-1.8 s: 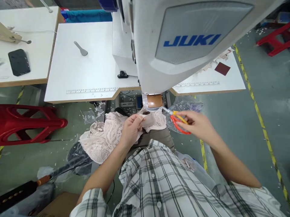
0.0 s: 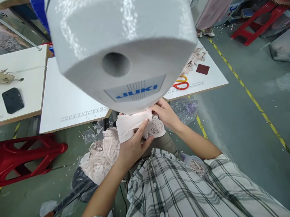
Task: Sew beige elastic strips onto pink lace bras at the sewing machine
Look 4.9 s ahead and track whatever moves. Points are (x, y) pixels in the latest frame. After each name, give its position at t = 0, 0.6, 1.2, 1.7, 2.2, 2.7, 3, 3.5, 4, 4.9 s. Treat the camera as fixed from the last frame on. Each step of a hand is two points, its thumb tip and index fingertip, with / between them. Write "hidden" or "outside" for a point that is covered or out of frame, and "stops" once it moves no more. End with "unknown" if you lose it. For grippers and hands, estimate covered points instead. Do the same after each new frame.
pink lace bra: (140, 125) (137, 122) (139, 121) (144, 122) (152, 121) (155, 121) (167, 120) (173, 130) (190, 135) (159, 139)
left hand: (151, 138)/(145, 121) (146, 131)/(140, 115) (147, 130)/(141, 114) (147, 131)/(140, 115) (146, 131)/(139, 115) (144, 130)/(137, 116) (148, 129)/(131, 111) (171, 150)/(161, 131) (158, 146)/(166, 134) (147, 144)/(143, 148)
right hand: (148, 106)/(147, 103) (141, 98)/(141, 100) (141, 97)/(143, 100) (144, 98)/(141, 97) (153, 98)/(151, 99) (155, 102)/(152, 103) (156, 104)/(153, 105) (165, 126)/(163, 130) (166, 138)/(162, 140) (154, 145)/(151, 147)

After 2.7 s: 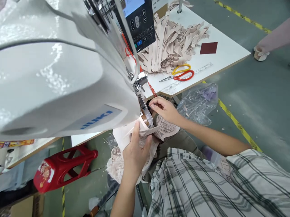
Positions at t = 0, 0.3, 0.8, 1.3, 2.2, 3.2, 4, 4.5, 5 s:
pink lace bra: (144, 131) (149, 132) (163, 138) (173, 146) (151, 148) (173, 120) (159, 128) (169, 123) (169, 123)
pink lace bra: hidden hidden hidden hidden hidden hidden (133, 155) (135, 164) (205, 151)
left hand: (147, 136)/(137, 123) (148, 135)/(127, 121) (179, 153)/(160, 136) (157, 153)/(160, 141) (151, 149)/(147, 154) (159, 136)/(154, 131) (133, 161)/(135, 162) unknown
right hand: (151, 105)/(149, 107) (152, 107)/(150, 109) (164, 130)/(164, 134) (165, 143)/(163, 145) (156, 151)/(155, 152) (208, 101)/(209, 98) (163, 138)/(157, 126) (148, 188)/(144, 176) (201, 121)/(204, 122)

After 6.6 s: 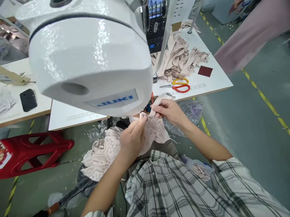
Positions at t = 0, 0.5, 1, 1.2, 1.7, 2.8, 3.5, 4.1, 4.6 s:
pink lace bra: (152, 133) (145, 132) (143, 134) (144, 134) (144, 133) (150, 130) (148, 130) (141, 132) (143, 129)
left hand: (144, 126)/(150, 119) (135, 125)/(137, 117) (138, 127)/(143, 120) (137, 122)/(142, 117) (137, 120)/(141, 116) (137, 123)/(141, 120) (132, 124)/(135, 121) (130, 123)/(132, 119) (131, 119)/(134, 119)

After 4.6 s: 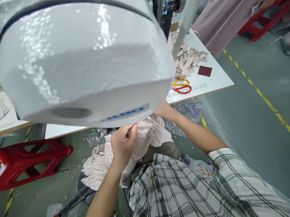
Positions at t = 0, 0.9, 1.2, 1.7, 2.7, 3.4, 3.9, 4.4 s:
pink lace bra: (147, 136) (151, 133) (150, 135) (148, 136) (157, 150) (180, 163) (181, 162) (167, 139)
beige elastic strip: hidden hidden hidden hidden (161, 124) (183, 136) (173, 132) (199, 123)
left hand: (134, 126)/(137, 125) (135, 126)/(138, 123) (134, 127)/(137, 123) (131, 127)/(133, 124) (153, 145)/(149, 145) (185, 159)/(187, 155) (180, 150)/(178, 148) (137, 147)/(133, 148)
right hand: (142, 104)/(143, 103) (143, 103)/(143, 103) (143, 104)/(144, 103) (142, 104)/(142, 103) (164, 126)/(164, 127) (186, 137)/(187, 137) (173, 122)/(175, 123) (217, 105)/(211, 105)

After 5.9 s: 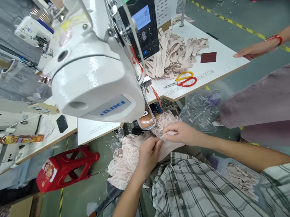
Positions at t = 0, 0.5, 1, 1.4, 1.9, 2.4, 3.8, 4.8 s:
pink lace bra: (166, 136) (170, 140) (170, 140) (168, 141) (166, 140) (165, 138) (157, 138) (151, 128)
beige elastic strip: hidden hidden hidden hidden hidden hidden (154, 126) (154, 112)
left hand: (159, 141)/(163, 144) (157, 143)/(160, 143) (157, 143)/(159, 145) (156, 139)/(157, 140) (153, 138)/(156, 141) (155, 141)/(158, 141) (145, 133)/(146, 132) (135, 129)/(144, 125)
right hand: (164, 134)/(162, 136) (165, 147)/(165, 151) (162, 149)/(165, 153) (160, 145)/(158, 149) (160, 145)/(158, 148) (159, 131)/(161, 136) (148, 128)/(150, 131) (149, 125)/(145, 119)

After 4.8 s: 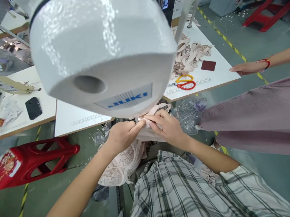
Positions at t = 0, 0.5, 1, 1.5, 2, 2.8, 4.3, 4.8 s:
pink lace bra: (151, 127) (157, 126) (158, 122) (159, 121) (160, 122) (157, 142) (158, 139) (161, 139)
beige elastic strip: (156, 110) hidden hidden hidden hidden (149, 134) hidden hidden
left hand: (133, 125)/(143, 123) (142, 126)/(145, 118) (142, 122)/(143, 123) (143, 122)/(144, 119) (142, 123)/(143, 118) (143, 145)/(146, 148) (143, 136)/(144, 140) (143, 135)/(146, 138)
right hand: (150, 123)/(145, 116) (152, 114)/(144, 110) (151, 109)/(145, 109) (152, 109)/(147, 109) (152, 109)/(148, 109) (151, 155)/(157, 158) (145, 139)/(142, 139) (189, 91)/(184, 84)

